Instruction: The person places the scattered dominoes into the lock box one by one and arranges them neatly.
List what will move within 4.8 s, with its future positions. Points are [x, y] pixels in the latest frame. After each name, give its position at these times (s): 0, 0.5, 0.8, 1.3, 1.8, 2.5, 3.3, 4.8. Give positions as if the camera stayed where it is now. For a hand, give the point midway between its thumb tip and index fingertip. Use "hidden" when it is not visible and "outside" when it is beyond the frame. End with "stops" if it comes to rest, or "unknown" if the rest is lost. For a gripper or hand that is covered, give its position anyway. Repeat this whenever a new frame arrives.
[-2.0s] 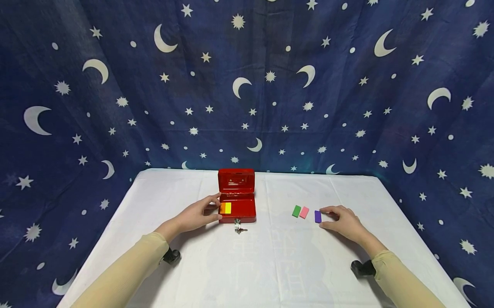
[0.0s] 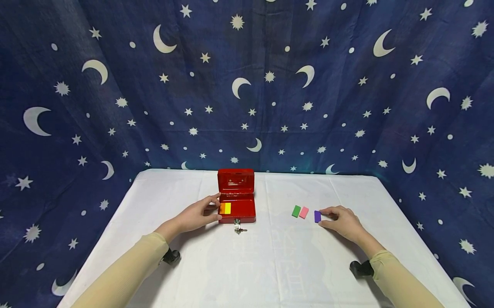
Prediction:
purple domino: [317, 216] [318, 217] [317, 212] [305, 208] [288, 207] [269, 210] [246, 207] [236, 205]
right hand: [322, 219] [322, 219] [322, 215] [309, 211] [292, 210] [272, 213] [250, 209] [239, 207]

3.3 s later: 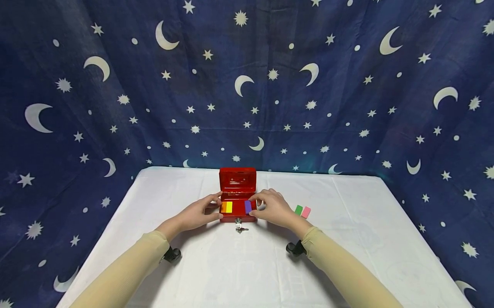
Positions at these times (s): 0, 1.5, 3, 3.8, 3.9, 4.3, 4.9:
purple domino: [248, 206] [238, 204] [234, 206] stops
right hand: [251, 209] [241, 206] stops

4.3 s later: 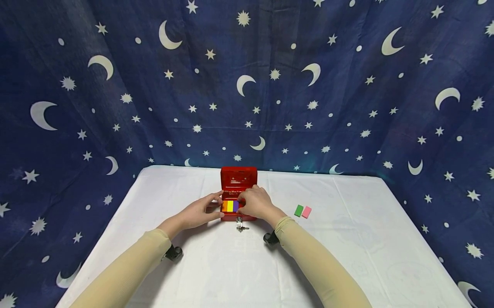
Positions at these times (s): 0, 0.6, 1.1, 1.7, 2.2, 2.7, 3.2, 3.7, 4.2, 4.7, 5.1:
right hand: [239, 209] [240, 207] [254, 204] [280, 210] [301, 216] [310, 215] stops

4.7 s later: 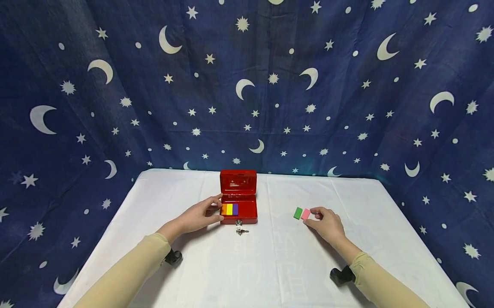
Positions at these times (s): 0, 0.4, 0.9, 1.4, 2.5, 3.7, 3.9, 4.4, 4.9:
pink domino: [306, 214] [305, 214] [305, 214] [305, 214] [308, 211] [289, 208] [286, 208] [278, 206] [270, 205]
right hand: [311, 218] [311, 218] [311, 218] [311, 218] [313, 214] [294, 210] [290, 210] [282, 209] [274, 208]

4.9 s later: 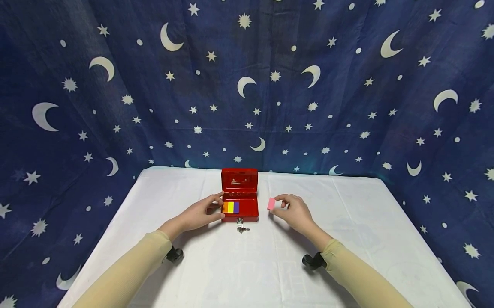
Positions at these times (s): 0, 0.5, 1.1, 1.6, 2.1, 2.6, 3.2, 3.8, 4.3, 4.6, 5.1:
pink domino: [271, 204] [264, 203] [256, 203] [253, 202] [250, 202] [247, 203] [243, 206] stops
right hand: [275, 206] [267, 206] [260, 205] [255, 204] [253, 204] [249, 205] [246, 207] stops

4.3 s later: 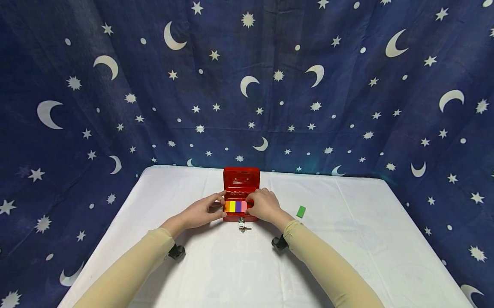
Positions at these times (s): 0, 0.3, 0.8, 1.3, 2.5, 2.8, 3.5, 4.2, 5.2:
right hand: [247, 209] [247, 209] [247, 209] [247, 209] [247, 209] [246, 208] [255, 201] [281, 202] [301, 210]

